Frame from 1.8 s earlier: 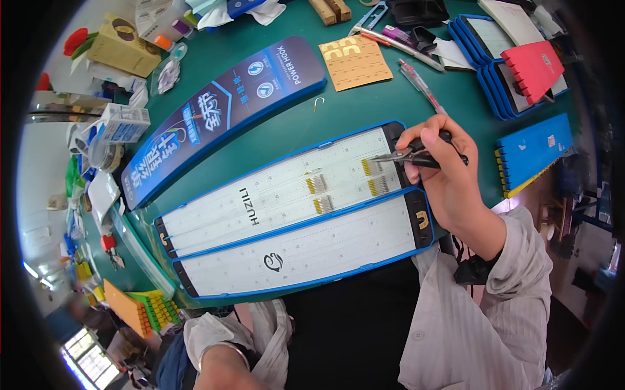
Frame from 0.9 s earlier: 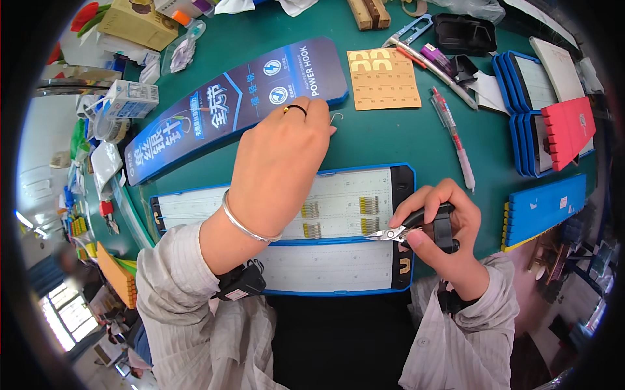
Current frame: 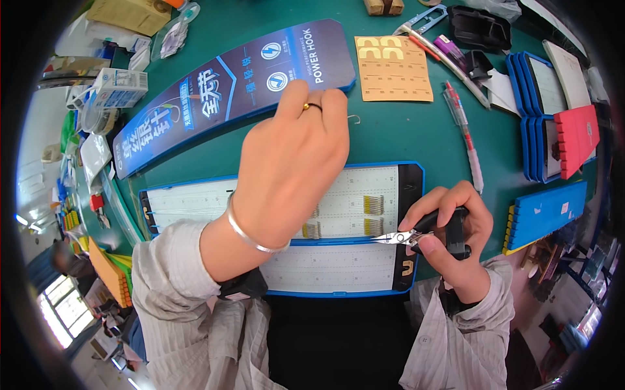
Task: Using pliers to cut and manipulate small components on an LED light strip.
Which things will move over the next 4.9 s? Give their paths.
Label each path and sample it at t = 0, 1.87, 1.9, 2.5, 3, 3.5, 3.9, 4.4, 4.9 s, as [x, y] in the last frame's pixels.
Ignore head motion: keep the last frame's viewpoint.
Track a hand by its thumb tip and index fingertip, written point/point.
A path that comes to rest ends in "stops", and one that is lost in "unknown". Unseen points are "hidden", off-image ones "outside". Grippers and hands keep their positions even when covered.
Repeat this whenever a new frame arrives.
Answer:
black-handled needle-nose pliers: [418, 235] [438, 197] [434, 196] [424, 190] [423, 192] [420, 194] [422, 195] [424, 195] [419, 193]
fishing hook with yellow binding: [353, 119] [381, 193] [380, 193] [378, 187] [377, 190] [377, 193] [379, 193] [381, 193] [371, 186]
left hand: [318, 127]/[321, 123] [344, 207]/[357, 191] [343, 208]/[356, 193] [343, 248]/[348, 192] [336, 259]/[345, 199] [339, 254]/[347, 201] [338, 253]/[348, 202] [342, 255]/[348, 202] [335, 252]/[341, 197]
right hand: [415, 239]/[445, 218] [436, 207]/[473, 185] [433, 207]/[471, 185] [421, 206]/[461, 183] [424, 216]/[462, 192] [423, 213]/[460, 191] [432, 197]/[463, 193] [437, 194]/[466, 193] [430, 196]/[459, 195]

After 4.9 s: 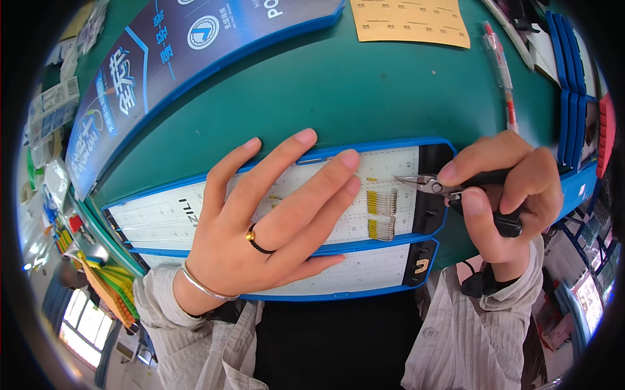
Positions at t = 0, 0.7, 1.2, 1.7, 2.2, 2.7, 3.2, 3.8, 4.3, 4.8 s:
black-handled needle-nose pliers: [450, 187] [454, 186] [472, 194] [370, 202] [367, 203] [370, 201] [362, 200] stops
left hand: [334, 251]/[336, 184] [330, 246]/[332, 186] [284, 263]/[273, 207] [291, 263]/[271, 196] [290, 259]/[277, 203] [293, 257]/[281, 201] [288, 253]/[270, 199] [290, 250]/[267, 196] [283, 244]/[258, 195] [282, 244]/[261, 201]
right hand: [465, 193]/[505, 197] [474, 183]/[508, 199] [468, 209]/[525, 190] [361, 249]/[422, 213] [360, 283]/[419, 223] [363, 259]/[425, 221] [354, 254]/[413, 221] [354, 262]/[408, 224] [366, 220]/[420, 212] [363, 229]/[419, 216]

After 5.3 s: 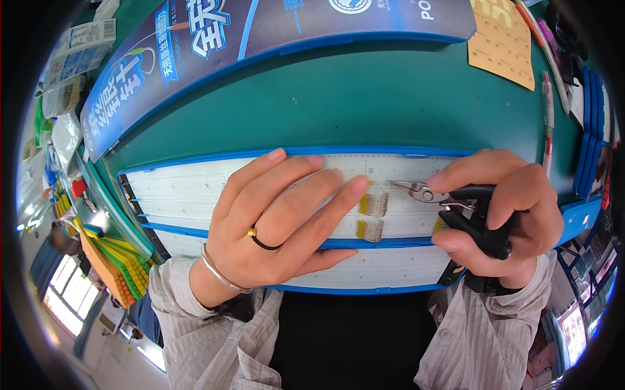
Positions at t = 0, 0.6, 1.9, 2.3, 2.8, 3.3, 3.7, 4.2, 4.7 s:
black-handled needle-nose pliers: [444, 197] [442, 197] [543, 136] [569, 143] hidden [578, 234] [583, 209] [585, 209] hidden
left hand: [345, 239]/[348, 186] [347, 236]/[348, 183] [342, 239]/[324, 190] [336, 237]/[326, 185] [305, 258]/[248, 180] [289, 208]/[238, 143] [282, 201]/[234, 136] [288, 200]/[242, 139] [354, 309]/[305, 251]
right hand: [425, 245]/[491, 218] [425, 238]/[488, 217] [572, 147]/[569, 135] [596, 168]/[593, 154] unknown

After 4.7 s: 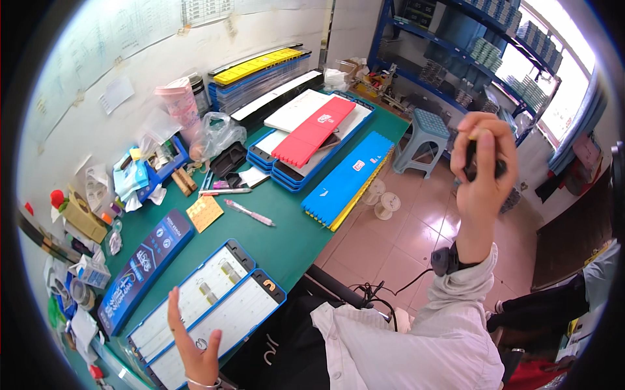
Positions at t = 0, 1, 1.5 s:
black-handled needle-nose pliers: [474, 158] [201, 228] [179, 224]
left hand: [218, 326]/[175, 293] [140, 360]/[148, 355] [138, 382]/[145, 382]
right hand: [483, 129]/[468, 133] [187, 202]/[192, 212] [160, 232]/[162, 241]

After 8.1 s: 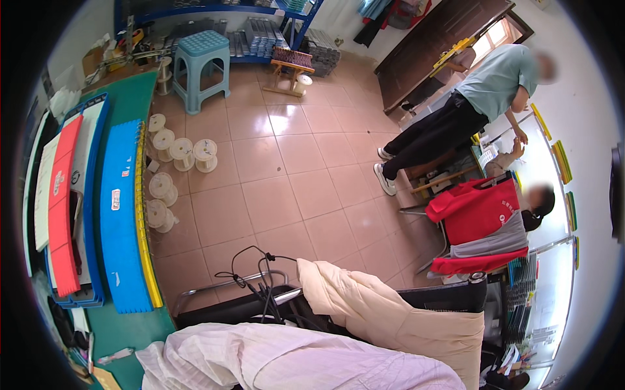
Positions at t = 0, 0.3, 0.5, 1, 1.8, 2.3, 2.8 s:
black-handled needle-nose pliers: hidden hidden hidden [181, 98] [167, 195] [167, 195] [137, 344]

